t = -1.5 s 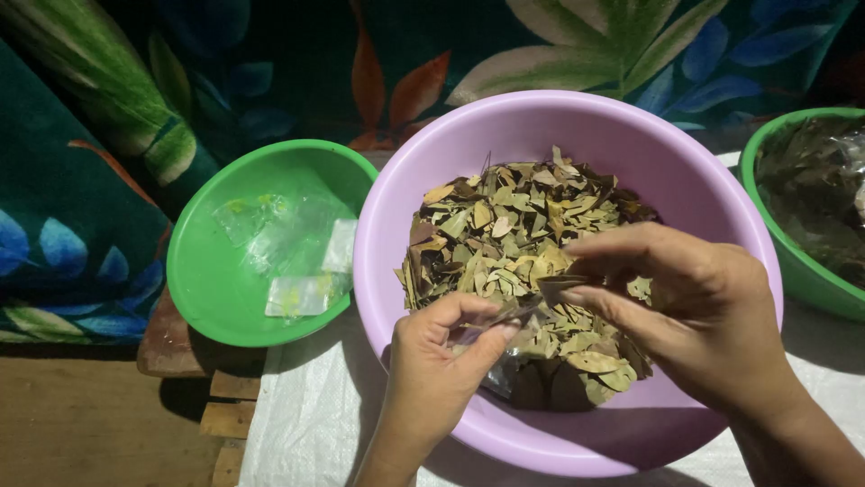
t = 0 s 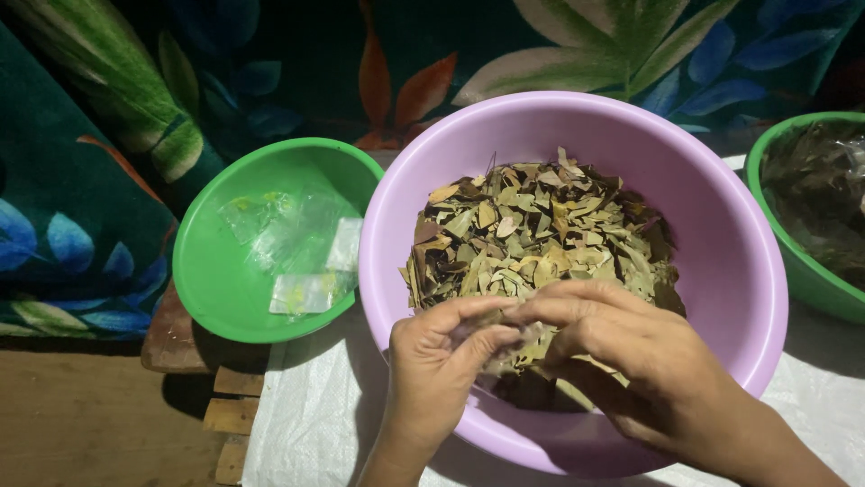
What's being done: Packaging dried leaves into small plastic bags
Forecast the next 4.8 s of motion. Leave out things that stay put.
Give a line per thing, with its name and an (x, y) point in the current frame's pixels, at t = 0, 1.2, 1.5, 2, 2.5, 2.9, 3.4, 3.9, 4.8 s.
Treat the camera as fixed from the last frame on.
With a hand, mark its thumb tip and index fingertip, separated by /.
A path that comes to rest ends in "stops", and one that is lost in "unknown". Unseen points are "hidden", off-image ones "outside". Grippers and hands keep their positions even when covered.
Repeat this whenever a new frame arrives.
small clear plastic bag: (506, 346) (517, 361) (500, 344) (499, 310) (501, 315) (501, 312) (513, 329) (510, 339) (505, 350)
pinch of dried leaves: (535, 331) (524, 329) (534, 320) (541, 261) (513, 308) (547, 266) (527, 288) (518, 309) hidden
left hand: (513, 330)/(514, 301) (553, 385)/(434, 260) (519, 338)/(516, 324) (475, 293)/(491, 307) (485, 299)/(493, 299) (476, 299)/(500, 316) (496, 315)/(516, 330) (523, 346)/(503, 304) (550, 362)/(470, 256)
right hand: (558, 368)/(553, 376) (535, 342)/(543, 347) (550, 327)/(554, 326) (559, 270)/(565, 251) (526, 308)/(528, 309) (567, 268)/(586, 259) (545, 291)/(558, 283) (536, 310)/(545, 306) (484, 363)/(548, 348)

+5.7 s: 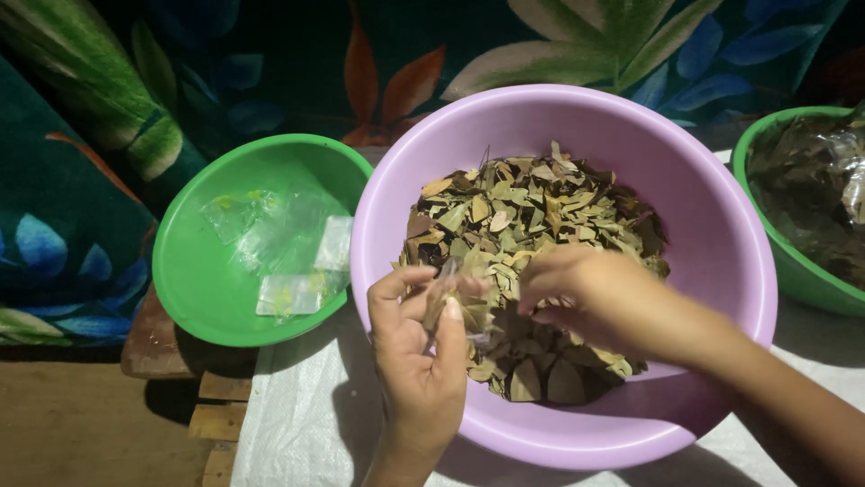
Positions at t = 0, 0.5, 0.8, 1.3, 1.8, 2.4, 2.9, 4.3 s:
small clear plastic bag: (458, 303) (460, 309) (460, 316) (497, 326) (519, 333) (476, 324) (495, 344) (495, 351)
pinch of dried leaves: hidden hidden (526, 271) (540, 285) (543, 313) (518, 247) (524, 293) (508, 328)
left hand: (453, 308)/(435, 271) (468, 301)/(475, 276) (465, 302)/(458, 262) (510, 322)/(459, 242) (523, 330)/(503, 315) (467, 304)/(466, 306) (485, 331)/(485, 318) (524, 359)/(503, 314)
right hand: (531, 316)/(525, 315) (509, 317)/(498, 315) (542, 280)/(524, 277) (566, 281)/(559, 274) (545, 318)/(553, 318) (542, 240)/(546, 225) (545, 285)/(547, 281) (514, 338)/(536, 346)

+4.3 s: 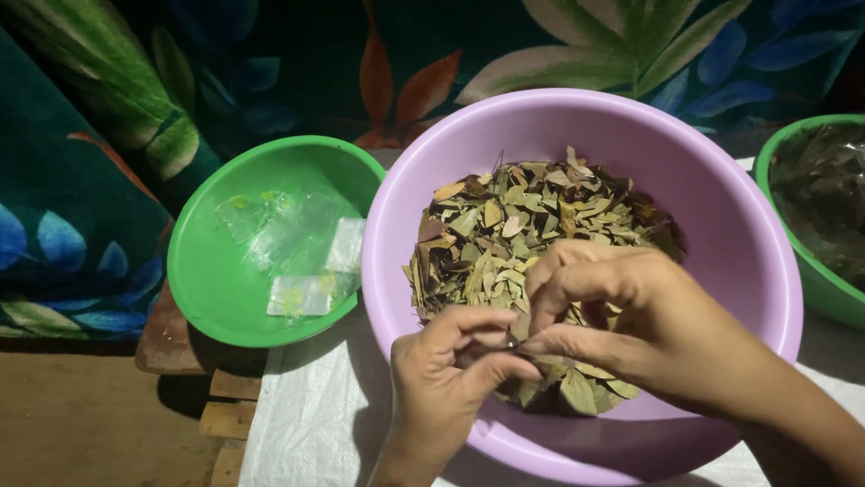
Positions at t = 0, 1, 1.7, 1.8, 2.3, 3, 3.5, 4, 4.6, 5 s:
small clear plastic bag: (506, 360) (512, 358) (508, 340) (509, 345) (521, 330) (505, 309) (519, 335) (545, 354) (552, 365) (565, 382)
pinch of dried leaves: hidden hidden hidden hidden hidden hidden (603, 285) (593, 300) (614, 343) (628, 355)
left hand: (535, 369)/(515, 323) (552, 377)/(435, 267) (535, 356)/(478, 263) (536, 357)/(482, 266) (516, 341)/(469, 259) (494, 319)/(496, 302) (501, 318)/(508, 319) (524, 354)/(492, 290) (527, 361)/(487, 288) (540, 382)/(495, 290)
right hand: (525, 349)/(548, 357) (546, 352)/(527, 333) (530, 345)/(552, 316) (531, 351)/(533, 284) (538, 318)/(546, 317) (617, 349)/(631, 362) (633, 307)/(597, 288) (631, 317)/(595, 299) (658, 346)/(617, 326) (677, 359)/(632, 340)

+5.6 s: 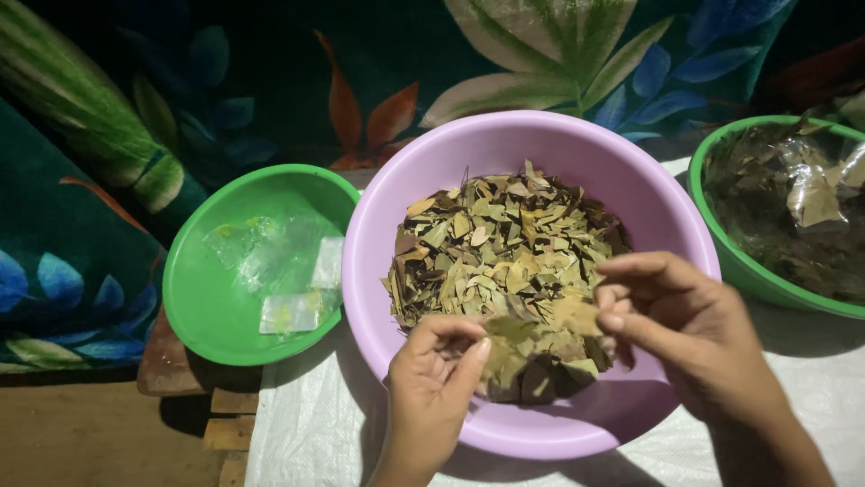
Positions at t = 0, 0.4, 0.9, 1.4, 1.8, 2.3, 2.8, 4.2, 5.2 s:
small clear plastic bag: (514, 352) (507, 345) (527, 361) (537, 372) (540, 376) (537, 372) (496, 368) (524, 383) (538, 374)
pinch of dried leaves: (577, 318) (554, 328) (590, 342) (596, 356) (602, 351) (564, 354) (584, 327) (541, 371) hidden
left hand: (484, 350)/(483, 339) (503, 358)/(490, 310) (505, 360)/(469, 295) (518, 380)/(473, 297) (518, 385)/(470, 300) (532, 381)/(493, 301) (488, 344)/(490, 344) (531, 391)/(515, 341) (539, 397)/(485, 300)
right hand: (604, 325)/(597, 273) (584, 339)/(565, 312) (635, 355)/(607, 330) (637, 368)/(603, 348) (658, 363)/(622, 340) (591, 381)/(564, 364) (631, 348)/(614, 322) (557, 379)/(532, 362) (585, 366)/(577, 327)

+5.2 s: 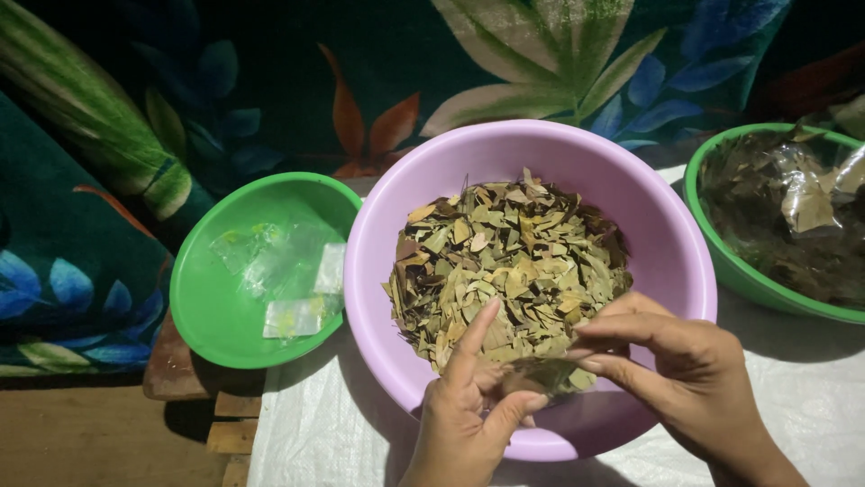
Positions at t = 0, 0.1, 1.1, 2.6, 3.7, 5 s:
small clear plastic bag: (538, 376) (541, 377) (549, 369) (792, 266) hidden hidden
left hand: (538, 398)/(486, 303) (543, 403)/(491, 299) (538, 373)/(541, 368) (522, 393)/(517, 390) (519, 393)/(511, 385) (558, 363)/(550, 329)
right hand: (584, 368)/(576, 329) (586, 369)/(577, 322) (560, 375)/(576, 265) (786, 277)/(752, 262) (593, 337)/(592, 338) (566, 354)/(564, 350)

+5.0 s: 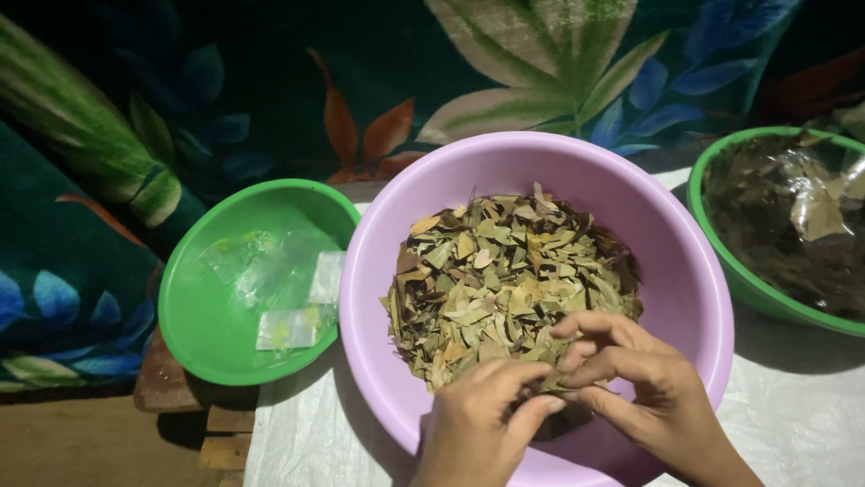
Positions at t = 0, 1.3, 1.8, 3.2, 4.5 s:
small clear plastic bag: hidden (255, 263) (244, 255) (254, 277) (452, 315)
left hand: (559, 403)/(551, 365) (238, 277)/(247, 290) (228, 231)/(237, 250) (255, 267)/(258, 265) (440, 319)/(439, 315)
right hand: (567, 395)/(565, 392) (593, 405)/(574, 390) (586, 402)/(572, 397) (584, 411)/(566, 402) (583, 386)/(574, 366)

